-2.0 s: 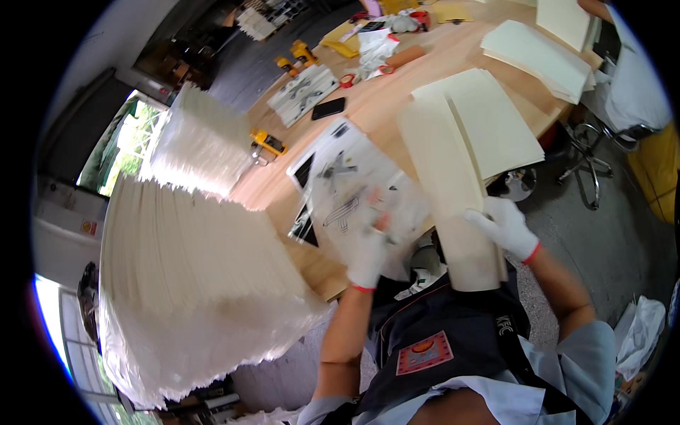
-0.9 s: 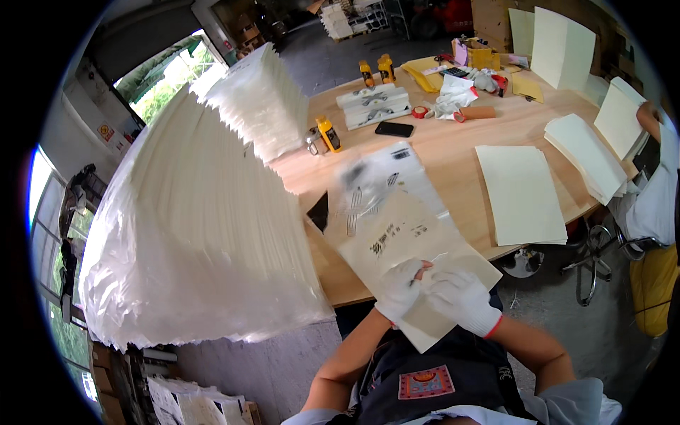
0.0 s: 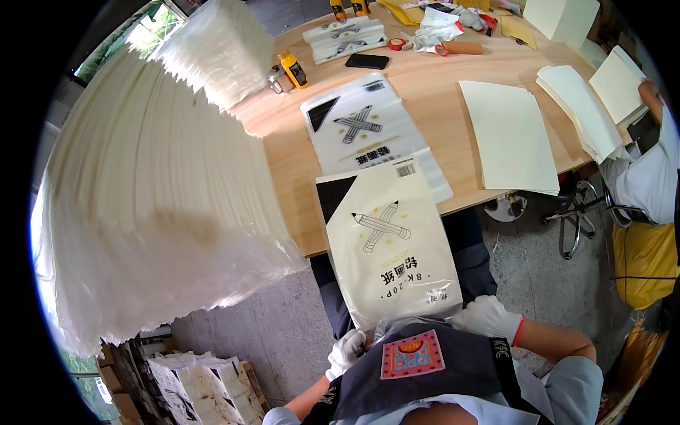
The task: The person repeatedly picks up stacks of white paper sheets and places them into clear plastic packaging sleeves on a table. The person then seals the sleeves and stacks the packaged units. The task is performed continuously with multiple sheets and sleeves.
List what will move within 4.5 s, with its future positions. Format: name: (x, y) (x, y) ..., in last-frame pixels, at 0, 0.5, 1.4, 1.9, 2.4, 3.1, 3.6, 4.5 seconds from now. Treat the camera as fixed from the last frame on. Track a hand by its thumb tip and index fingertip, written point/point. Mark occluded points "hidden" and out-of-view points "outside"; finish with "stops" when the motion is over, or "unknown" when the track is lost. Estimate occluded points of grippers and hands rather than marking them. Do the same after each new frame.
bundle of cream paper sheets: (387, 242) (388, 191) (288, 131) (80, 153) hidden hidden hidden hidden
clear printed plastic sleeve: (388, 246) (389, 204) (292, 145) (77, 165) hidden hidden hidden hidden
clear printed plastic sleeve: (367, 138) (367, 138) (367, 138) (367, 138) (367, 138) (377, 148) (380, 155) (386, 170)
left hand: (372, 347)/(366, 345) (351, 307)/(347, 305) (236, 320)/(217, 303) (60, 283)/(60, 283) (308, 255)/(304, 244) (383, 193)/(380, 197) (340, 136)/(344, 133) (399, 205)/(402, 202)
right hand: (462, 325)/(467, 322) (471, 276)/(475, 282) (384, 179)/(364, 174) (62, 138)/(106, 124) outside (377, 304)/(361, 309) (412, 188)/(418, 188) (464, 199)/(464, 191)

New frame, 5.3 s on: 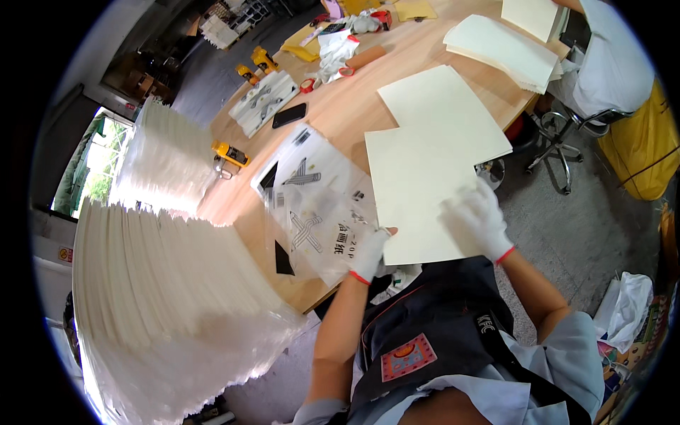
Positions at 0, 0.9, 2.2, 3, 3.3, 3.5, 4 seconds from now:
bundle of cream paper sheets: (425, 193) (351, 236) (361, 275) (346, 232) (288, 237) (177, 246) (83, 320)
clear printed plastic sleeve: (322, 232) (277, 247) (352, 264) (354, 241) (302, 241) (196, 243) (88, 322)
left hand: (394, 228)/(396, 221) (283, 240)/(283, 207) (369, 346)/(369, 351) (348, 308)/(349, 306) (309, 293)/(302, 288) (213, 370)/(204, 365) (108, 391)/(104, 390)
right hand: (456, 212)/(458, 197) (431, 230)/(435, 226) (460, 293)/(466, 287) (432, 231)/(426, 231) (380, 248)/(367, 247) (312, 233)/(297, 229) (77, 296)/(96, 285)

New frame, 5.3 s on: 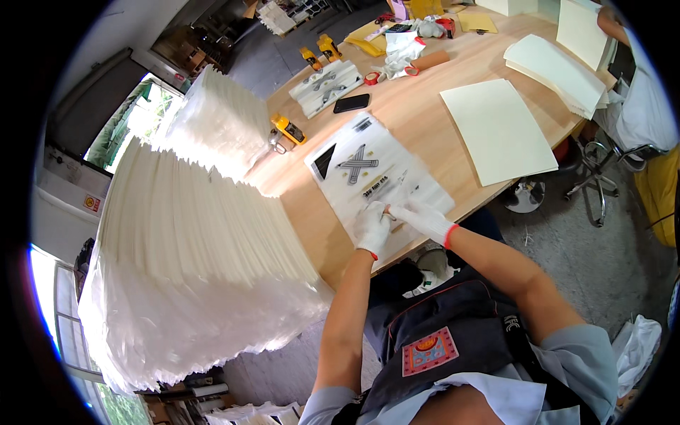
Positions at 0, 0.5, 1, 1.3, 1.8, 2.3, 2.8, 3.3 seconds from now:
bundle of cream paper sheets: (498, 130) (498, 130) (498, 130) (502, 126) (481, 186) (469, 195) (414, 215) (407, 212)
clear printed plastic sleeve: (375, 183) (385, 186) (390, 194) (384, 192) (381, 214) (395, 207) (348, 198) (378, 198)
left hand: (386, 211)/(386, 210) (409, 195)/(410, 186) (409, 232)/(411, 230) (420, 231)/(425, 226) (438, 223)/(442, 219) (480, 264)/(477, 225) (362, 197)/(362, 179) (450, 240)/(463, 226)
right hand: (399, 208)/(400, 215) (419, 209)/(413, 194) (455, 214)/(452, 205) (486, 185)/(484, 173) (468, 233)/(470, 214) (473, 210)/(472, 206) (477, 229)/(481, 225) (417, 230)/(415, 215)

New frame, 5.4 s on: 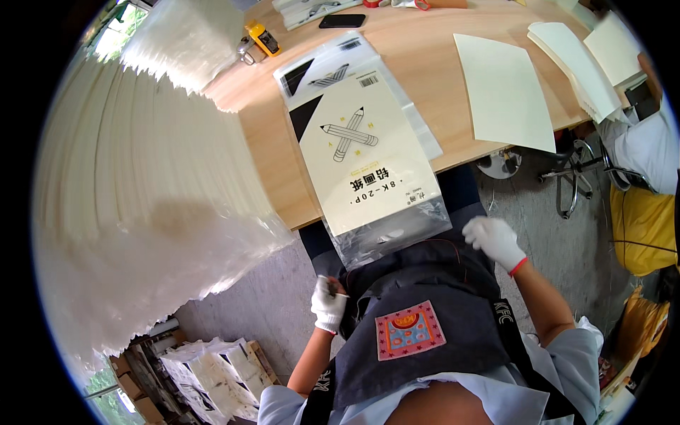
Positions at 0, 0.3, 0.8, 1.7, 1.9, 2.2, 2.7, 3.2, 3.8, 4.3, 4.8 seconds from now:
bundle of cream paper sheets: (364, 152) (364, 151) (309, 94) hidden hidden hidden hidden hidden hidden hidden hidden
clear printed plastic sleeve: (369, 168) (367, 167) (317, 111) hidden hidden hidden hidden hidden hidden hidden hidden
bundle of cream paper sheets: (505, 91) (505, 91) (505, 91) (505, 91) (505, 91) (505, 91) (505, 91) (505, 91) (505, 91) (504, 112) (467, 155)
clear printed plastic sleeve: (335, 69) (335, 69) (335, 69) (335, 69) (335, 69) (355, 110) (356, 110) (365, 113) (352, 129) (367, 138) (372, 136)
left hand: (340, 281)/(335, 279) (331, 228)/(332, 223) (334, 244)/(315, 221) (197, 300)/(197, 294) (333, 211)/(326, 206) (385, 161)/(379, 158) (368, 132)/(362, 141) (400, 129)/(403, 118) (395, 167)/(403, 163) (443, 134)/(449, 138) (444, 194)/(438, 162)
right hand: (471, 228)/(468, 235) (435, 229)/(435, 235) (390, 166)/(367, 162) (226, 107)/(250, 140) (372, 177)/(374, 195) (419, 216)/(417, 230) (383, 140)/(382, 143) (402, 142)/(400, 135) (469, 163)/(463, 133) (510, 170)/(504, 152) (482, 164)/(474, 157)

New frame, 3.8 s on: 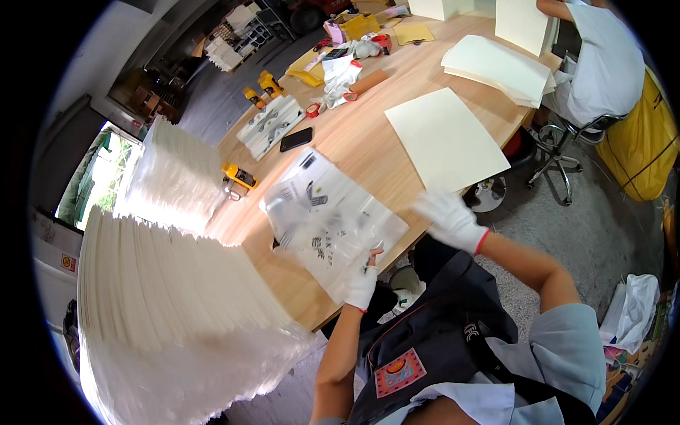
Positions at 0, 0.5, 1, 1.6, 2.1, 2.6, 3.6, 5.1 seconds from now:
bundle of cream paper sheets: (446, 139) (453, 159) (437, 213) (349, 251) (399, 241) (283, 278) (379, 236) (367, 271)
clear printed plastic sleeve: (331, 236) (348, 237) (347, 237) (283, 252) (274, 271) (241, 294) (336, 231) (363, 275)
left hand: (378, 253)/(383, 247) (410, 206)/(418, 206) (427, 258)/(413, 233) (293, 268)/(293, 233) (272, 289)/(269, 265) (283, 323)/(247, 293) (397, 304)/(403, 292) (374, 342)/(368, 350)
right hand: (437, 222)/(419, 201) (477, 207)/(465, 196) (447, 218)/(441, 214) (418, 248)/(418, 241) (432, 249)/(437, 238) (343, 275)/(338, 267) (393, 223)/(390, 227) (464, 300)/(466, 296)

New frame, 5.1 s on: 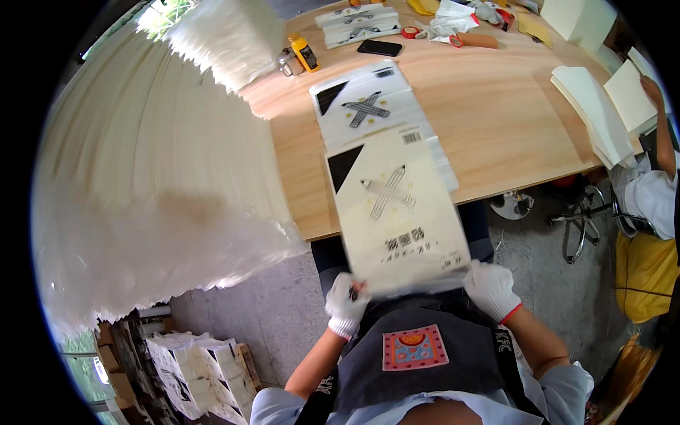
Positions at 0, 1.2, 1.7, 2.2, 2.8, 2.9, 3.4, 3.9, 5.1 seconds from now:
bundle of cream paper sheets: (398, 208) (389, 185) (372, 167) hidden (49, 160) (52, 157) hidden hidden hidden
clear printed plastic sleeve: (398, 210) (389, 199) (374, 179) hidden (51, 167) (52, 163) hidden hidden hidden
tall stack of packaged paper: (157, 186) (157, 186) (157, 186) (157, 186) (144, 194) (144, 192) (157, 197) (157, 229) (272, 42)
left hand: (364, 283)/(355, 289) (348, 266)/(352, 273) (363, 214)/(358, 207) unknown
right hand: (466, 285)/(468, 283) (443, 263)/(439, 263) (407, 233)/(395, 219) (113, 15)/(136, 37) unknown

